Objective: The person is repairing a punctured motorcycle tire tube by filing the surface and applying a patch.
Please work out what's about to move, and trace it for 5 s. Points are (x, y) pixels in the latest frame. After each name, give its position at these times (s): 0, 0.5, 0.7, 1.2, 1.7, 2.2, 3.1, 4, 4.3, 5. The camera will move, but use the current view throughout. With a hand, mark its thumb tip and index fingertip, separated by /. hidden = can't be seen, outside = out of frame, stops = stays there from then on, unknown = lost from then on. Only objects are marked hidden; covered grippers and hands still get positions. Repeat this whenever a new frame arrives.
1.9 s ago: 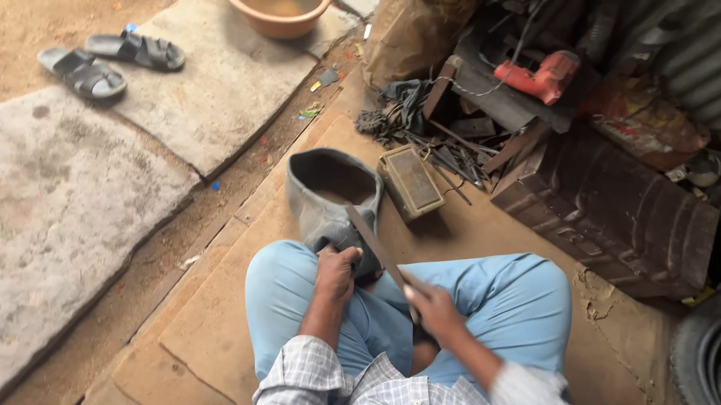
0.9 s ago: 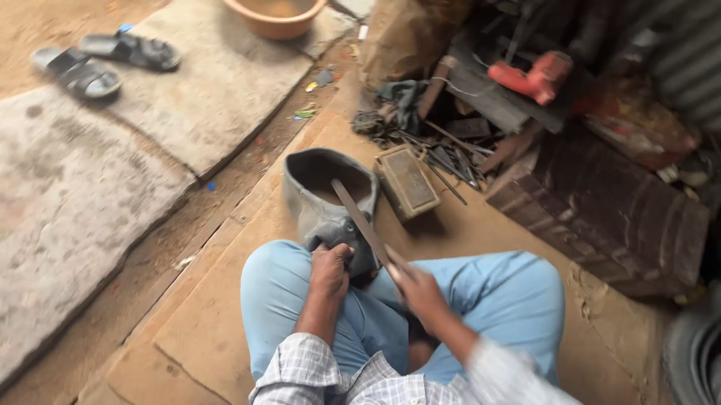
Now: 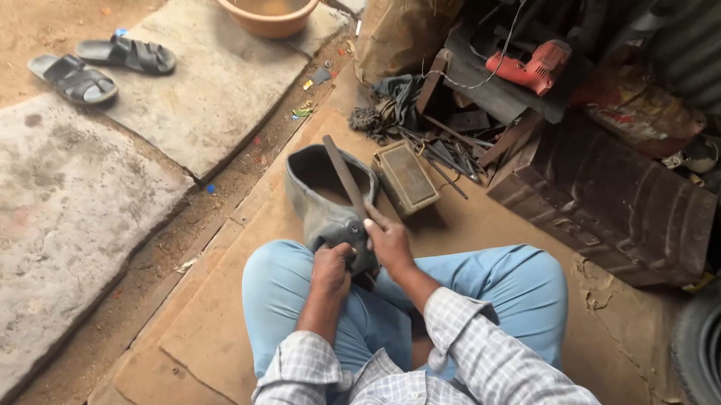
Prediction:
long flat metal file: (350, 187) (348, 183) (372, 239) (366, 226) (358, 217) (351, 201) (339, 202) (375, 258) (349, 191) (374, 238)
right hand: (369, 228)/(366, 209) (367, 224)/(366, 207) (396, 276)/(392, 256) (393, 265)/(390, 246) (388, 256)/(384, 238) (381, 242)/(376, 223) (367, 242)/(363, 224) (401, 289)/(394, 269) (372, 234)/(368, 215) (402, 277)/(397, 258)

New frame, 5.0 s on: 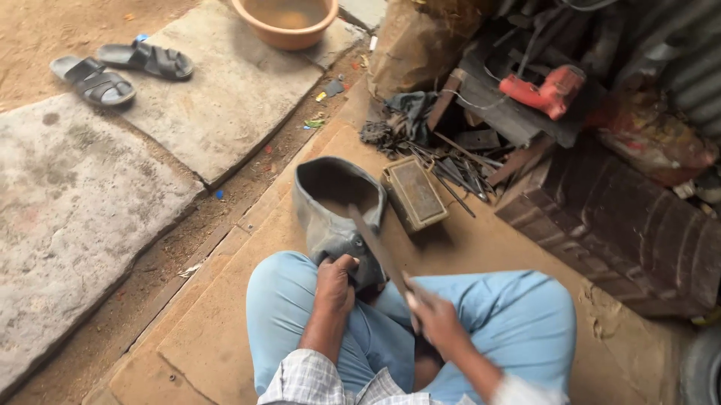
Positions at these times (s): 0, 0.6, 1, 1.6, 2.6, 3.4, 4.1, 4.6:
long flat metal file: (380, 252) (381, 231) (471, 223) (376, 257) (384, 274) (362, 215) (382, 272) (377, 250)
left hand: (354, 258)/(353, 247) (338, 247)/(350, 242) (334, 244)/(353, 243) (351, 249)/(356, 248) (357, 262)/(355, 255) stops
right hand: (406, 292)/(402, 273) (395, 271)/(392, 275) (443, 273)/(435, 285) (399, 289)/(396, 299) (404, 306)/(397, 285) (381, 252)/(379, 232) (406, 303)/(401, 281) (402, 286)/(397, 266)

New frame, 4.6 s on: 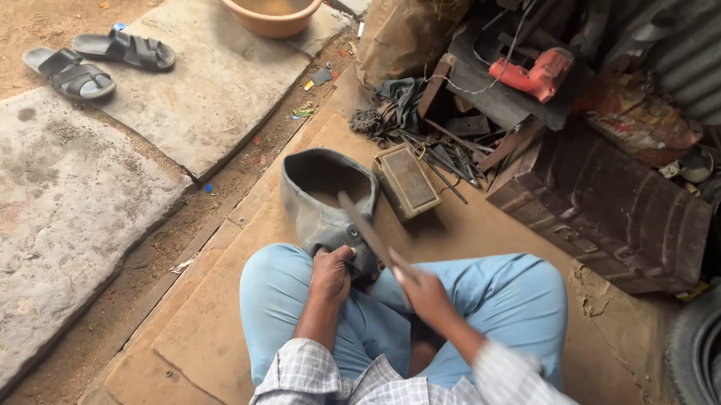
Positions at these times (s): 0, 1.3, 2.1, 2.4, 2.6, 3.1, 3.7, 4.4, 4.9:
long flat metal file: (371, 236) (361, 233) (367, 218) (352, 219) (361, 214) (358, 202) (360, 230) (363, 239) (374, 255)
left hand: (351, 249)/(347, 238) (358, 251)/(355, 246) (358, 255)/(355, 251) (357, 255)/(358, 255) (355, 255)/(355, 249) (350, 254)/(349, 249) (349, 254)/(349, 255) stops
right hand: (396, 271)/(391, 251) (383, 274)/(381, 253) (391, 261)/(388, 241) (373, 257)/(370, 235) (381, 252)/(379, 233) (378, 241)/(376, 223) (384, 268)/(380, 247) (386, 281)/(383, 258) (394, 288)/(390, 267)

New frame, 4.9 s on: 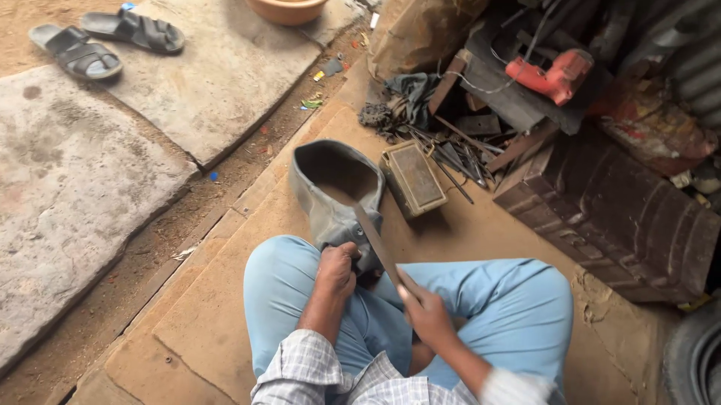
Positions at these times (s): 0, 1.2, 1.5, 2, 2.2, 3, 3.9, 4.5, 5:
long flat metal file: (380, 250) (366, 217) (352, 219) (363, 234) (363, 208) (385, 245) (365, 223) (380, 251) (370, 233)
right hand: (399, 284)/(395, 263) (396, 256)/(390, 234) (384, 255)/(380, 233) (395, 271)/(390, 248) (389, 249)/(386, 228) (412, 280)/(406, 258) (398, 260)/(394, 238) (408, 280)/(401, 259) (399, 267)/(393, 248)

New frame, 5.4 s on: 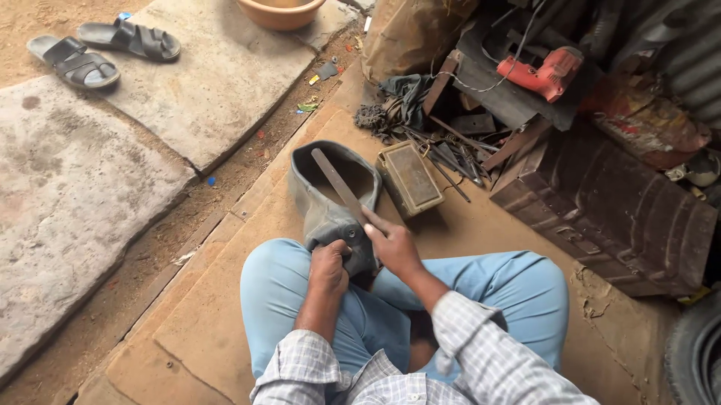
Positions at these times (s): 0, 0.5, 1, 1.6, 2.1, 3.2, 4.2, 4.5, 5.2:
gray rubber inner tube: (332, 209) (330, 210) (331, 210) (343, 205) (339, 200) stops
long flat metal file: (345, 192) (336, 193) (340, 203) (467, 195) (471, 239) stops
small olive box with hinged lid: (410, 179) (410, 179) (410, 179) (410, 179) (410, 169) (434, 201) stops
red and white glue tube: hidden hidden hidden hidden hidden (417, 202) (446, 187) stops
right hand: (371, 233)/(367, 215) (365, 232)/(360, 215) (368, 237)/(365, 220) (468, 220)/(473, 226) (399, 207)/(436, 174) (425, 214)/(435, 204) (424, 200)/(423, 201) (429, 199)/(425, 196) (432, 200)/(425, 196)

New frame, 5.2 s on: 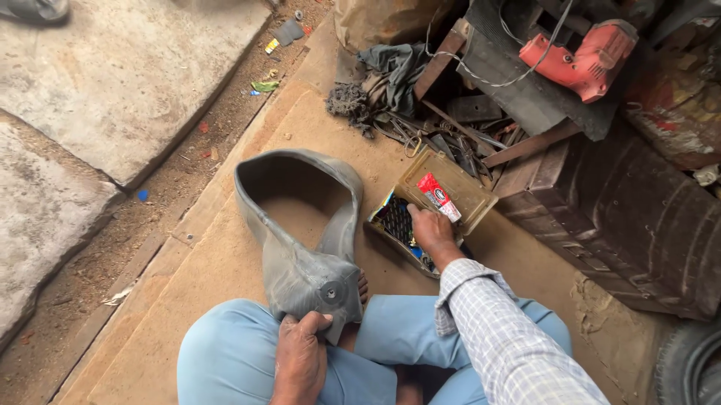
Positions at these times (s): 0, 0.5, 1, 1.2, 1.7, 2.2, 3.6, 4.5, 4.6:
gray rubber inner tube: (303, 250) (301, 251) (300, 251) (298, 254) (296, 271) (294, 277) (286, 281) (281, 289) (279, 291)
small metal valve piece: hidden hidden hidden hidden (358, 304) (330, 328) (320, 332) hidden hidden
left hand: (323, 314)/(319, 305) (323, 314)/(323, 302) (320, 316)/(319, 303) (321, 314)/(318, 302) (312, 302)/(320, 295) (309, 301)/(323, 298) (307, 308)/(323, 300) stops
right hand: (421, 217)/(413, 209) (417, 217)/(416, 218) (415, 220)/(413, 212) (413, 224)/(415, 221) (371, 304)/(365, 293) (338, 332)/(337, 320) (329, 334)/(328, 325) stops

